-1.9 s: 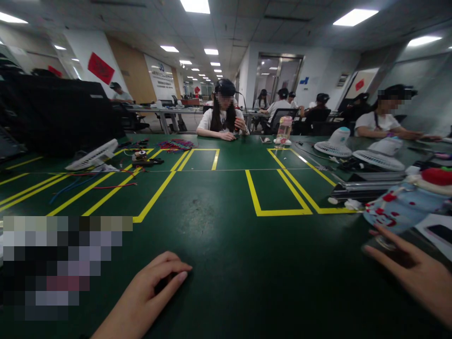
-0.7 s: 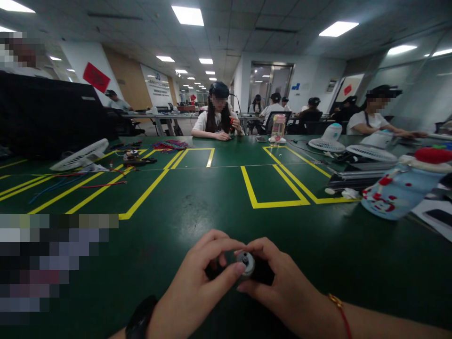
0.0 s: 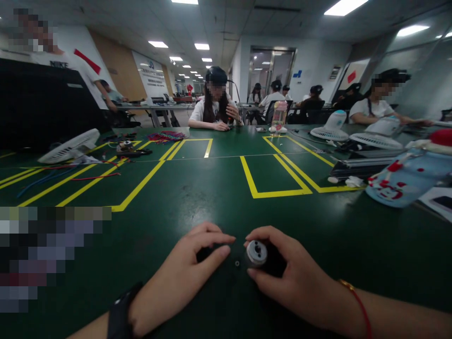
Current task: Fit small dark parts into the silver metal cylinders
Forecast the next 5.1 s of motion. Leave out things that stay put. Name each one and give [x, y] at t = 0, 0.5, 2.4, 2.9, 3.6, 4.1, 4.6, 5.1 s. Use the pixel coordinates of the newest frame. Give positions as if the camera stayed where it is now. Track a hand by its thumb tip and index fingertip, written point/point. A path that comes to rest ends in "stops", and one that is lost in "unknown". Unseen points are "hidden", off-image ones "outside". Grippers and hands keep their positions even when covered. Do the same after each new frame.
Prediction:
silver metal cylinder: [256, 253] [373, 226] [387, 221] [387, 221] [279, 250] [247, 259] [261, 255] [370, 209]
left hand: [230, 248]/[239, 242] [216, 230]/[224, 231] [219, 234]/[224, 237] [218, 236]/[226, 238] [220, 235]/[228, 235] [248, 238]/[254, 242] [236, 256]/[242, 245] [210, 223]/[218, 221]
right hand: [256, 272]/[247, 241] [364, 224]/[370, 212] [392, 204]/[387, 202] [318, 244]/[308, 214] [291, 250]/[280, 219] [250, 269]/[243, 241] [261, 261]/[255, 232] [352, 211]/[365, 194]

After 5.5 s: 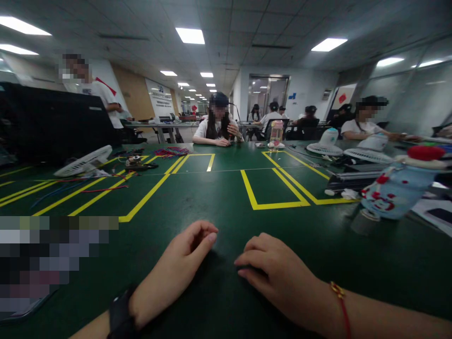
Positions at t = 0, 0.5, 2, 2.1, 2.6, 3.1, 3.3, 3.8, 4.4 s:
silver metal cylinder: [364, 222] hidden hidden [362, 214] [246, 251] [255, 250] [255, 250] [346, 212] [357, 219]
small dark ring-shaped part: hidden hidden hidden hidden [248, 244] [242, 238] [244, 262] stops
left hand: [213, 236]/[217, 236] [209, 247]/[211, 252] [210, 246]/[213, 250] [210, 246]/[214, 251] [211, 248]/[220, 245] [239, 240]/[245, 242] [241, 262]/[247, 263] [204, 225]/[207, 226] [209, 228]/[209, 230]
right hand: [246, 275]/[237, 267] [318, 206]/[321, 205] unknown

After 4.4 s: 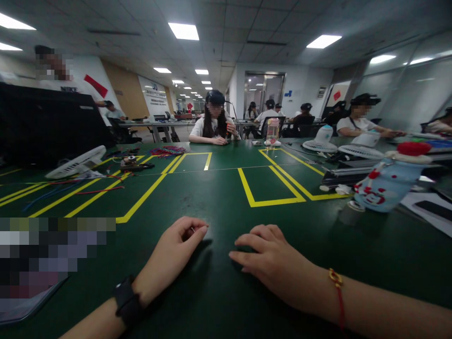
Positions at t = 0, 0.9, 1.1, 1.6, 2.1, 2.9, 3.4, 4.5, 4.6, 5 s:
silver metal cylinder: [350, 214] [350, 214] [350, 214] [269, 241] [248, 248] [322, 209] [346, 211] stops
left hand: [207, 226]/[207, 228] [208, 229]/[209, 234] [209, 229]/[210, 234] [210, 228]/[211, 236] [246, 241]/[251, 242] [204, 226]/[207, 222] [201, 227]/[203, 224] [202, 228]/[206, 229] stops

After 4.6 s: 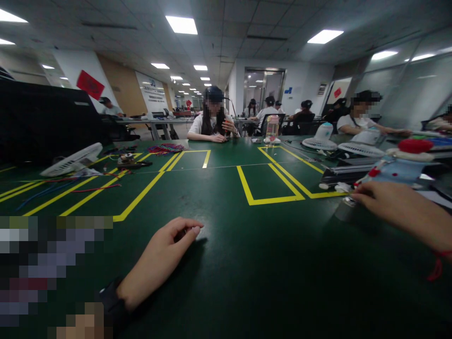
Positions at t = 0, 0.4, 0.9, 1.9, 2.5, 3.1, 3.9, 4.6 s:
silver metal cylinder: [345, 209] [346, 210] [251, 254] [258, 250] [301, 218] [347, 209] stops
small dark ring-shaped part: hidden hidden hidden [238, 248] [239, 263] [239, 263] hidden hidden
left hand: [200, 227]/[204, 228] [200, 227]/[204, 228] [203, 228]/[208, 228] [237, 247]/[239, 250] [209, 226]/[211, 229] [199, 221]/[199, 225] stops
right hand: [352, 194]/[355, 198] [347, 204]/[343, 195] [259, 267]/[242, 234] [258, 267]/[253, 243] [295, 225]/[296, 210] [261, 260]/[247, 240] [350, 192]/[355, 195] [340, 202]/[338, 193]

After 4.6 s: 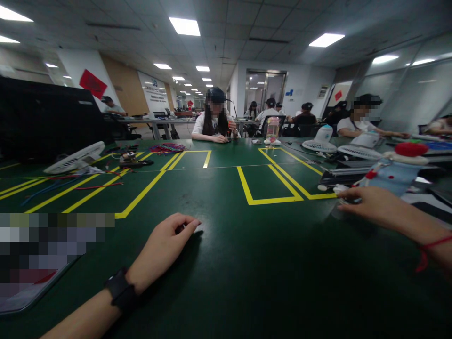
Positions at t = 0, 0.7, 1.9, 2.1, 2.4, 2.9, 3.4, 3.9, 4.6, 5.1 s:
silver metal cylinder: [343, 208] [252, 246] [335, 206] [338, 210] [338, 210] [338, 210] [338, 210] [321, 207] [252, 253] [258, 251]
small dark ring-shaped part: hidden [248, 238] [239, 258] [239, 258] hidden hidden hidden hidden hidden [241, 258]
left hand: [200, 220]/[200, 226] [243, 238]/[251, 232] [205, 221]/[208, 219] [208, 221]/[211, 221] [209, 222]/[212, 223] [209, 223]/[212, 224] [209, 224]/[211, 227] [210, 224]/[211, 227] [254, 241]/[261, 244] [240, 258]/[244, 257]
right hand: [337, 203]/[335, 195] [252, 266]/[251, 223] [322, 209]/[331, 199] [320, 211]/[331, 195] [254, 271]/[235, 262] [350, 197]/[355, 201] [347, 197]/[352, 202] [322, 203]/[318, 195] [255, 272]/[250, 224] [262, 271]/[249, 237]

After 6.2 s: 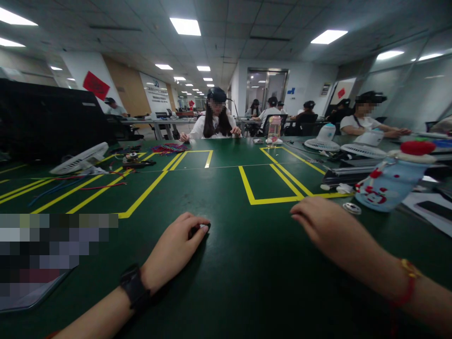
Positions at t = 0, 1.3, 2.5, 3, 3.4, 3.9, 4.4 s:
silver metal cylinder: [350, 213] [288, 217] [298, 211] [340, 211] [340, 211] [340, 211] [313, 209]
left hand: [208, 225]/[213, 224] [210, 226]/[213, 223] [218, 231]/[223, 225] [207, 224]/[209, 219] stops
right hand: [298, 219]/[295, 218] [296, 218]/[285, 204] [295, 218]/[292, 201] [276, 237]/[266, 206] [307, 206]/[303, 205] [344, 198]/[347, 201] [315, 206]/[308, 197]

